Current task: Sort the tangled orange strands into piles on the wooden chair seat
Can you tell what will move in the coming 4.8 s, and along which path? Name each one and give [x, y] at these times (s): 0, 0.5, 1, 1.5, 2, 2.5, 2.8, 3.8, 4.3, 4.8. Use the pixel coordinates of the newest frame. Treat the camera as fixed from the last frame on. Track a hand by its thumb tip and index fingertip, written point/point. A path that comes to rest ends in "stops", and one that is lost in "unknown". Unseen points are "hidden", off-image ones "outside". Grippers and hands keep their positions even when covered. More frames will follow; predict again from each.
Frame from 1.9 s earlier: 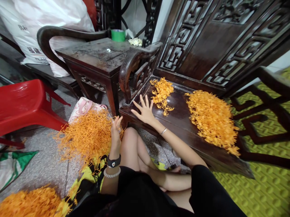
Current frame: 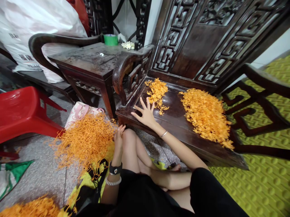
long branching orange strand: [160, 106] [160, 106] [160, 106] [160, 106] [160, 106] [160, 106] [159, 105] [166, 125] hidden hidden
small tangled clump of orange strands: [157, 89] [157, 89] [157, 89] [157, 89] [157, 89] [157, 89] [157, 89] [157, 89] [157, 76] [165, 79]
left hand: [118, 128]/[123, 125] [120, 129]/[125, 125] [120, 128]/[124, 126] [118, 128]/[123, 126] [119, 128]/[123, 126] [123, 126]/[126, 122] [155, 115]/[155, 111] [158, 79]/[153, 78] [154, 70]/[150, 70] [171, 82]/[164, 70]
right hand: [132, 113]/[134, 106] [132, 113]/[133, 108] [138, 106]/[135, 106] [136, 105]/[134, 107] [137, 104]/[135, 105] [140, 103]/[141, 103] [162, 105]/[162, 102] [170, 158]/[176, 159] unknown

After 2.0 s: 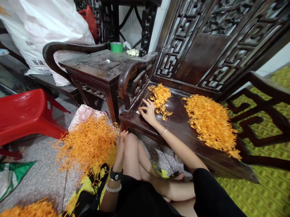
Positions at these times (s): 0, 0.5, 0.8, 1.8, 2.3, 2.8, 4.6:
long branching orange strand: [163, 111] [163, 111] [162, 110] [169, 131] hidden hidden outside
small tangled clump of orange strands: [160, 94] [160, 94] [160, 94] [160, 94] [161, 81] [168, 85] [173, 92]
left hand: [121, 132]/[126, 130] [125, 130]/[129, 126] [158, 121]/[159, 117] [161, 84]/[157, 83] [158, 76]/[153, 75] [174, 88]/[167, 77] [205, 105]/[206, 111]
right hand: [140, 109]/[138, 110] [143, 108]/[144, 107] [165, 110]/[165, 107] [173, 165]/[179, 167] unknown

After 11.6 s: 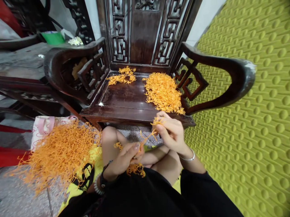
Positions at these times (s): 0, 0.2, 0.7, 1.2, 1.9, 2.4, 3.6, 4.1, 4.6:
long branching orange strand: [137, 156] [136, 161] [127, 133] [136, 129] [116, 153] [115, 159] [134, 135] [103, 139] [121, 143]
left hand: [139, 141]/[136, 156] [133, 144]/[128, 160] [125, 124]/[133, 119] [136, 119]/[142, 109] [99, 125]/[114, 125] [72, 130]/[91, 123] [121, 121]/[118, 139] [65, 117]/[76, 137] [103, 107]/[107, 127]
right hand: [159, 123]/[160, 135] [220, 82]/[203, 99] [176, 91]/[175, 93] [141, 119]/[134, 112] [123, 145]/[119, 151] [123, 151]/[126, 166] [142, 133]/[139, 136] [171, 92]/[172, 92] [123, 154]/[116, 133]

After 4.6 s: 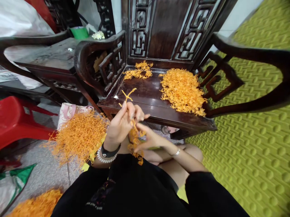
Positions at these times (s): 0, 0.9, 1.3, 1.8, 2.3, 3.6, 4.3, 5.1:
long branching orange strand: [135, 136] [138, 158] [158, 138] [165, 148] [151, 143] [175, 153] [150, 131] [142, 117]
left hand: [122, 99]/[124, 118] [62, 121]/[73, 143] [146, 139]/[143, 121] [159, 149]/[157, 158] [139, 138]/[136, 149] [163, 157]/[159, 167] [143, 134]/[142, 144] [142, 116]/[143, 126]
right hand: [136, 147]/[130, 126] [150, 166]/[148, 164] [153, 134]/[155, 133] [176, 128]/[179, 151] unknown

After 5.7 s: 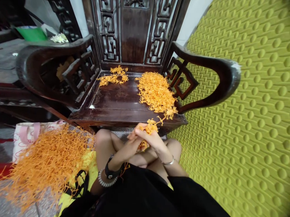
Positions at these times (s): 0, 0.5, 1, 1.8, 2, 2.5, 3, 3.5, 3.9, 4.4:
long branching orange strand: [147, 133] [154, 157] [141, 135] [135, 134] [133, 138] [121, 148] [130, 126] [129, 124] [132, 121] [141, 126]

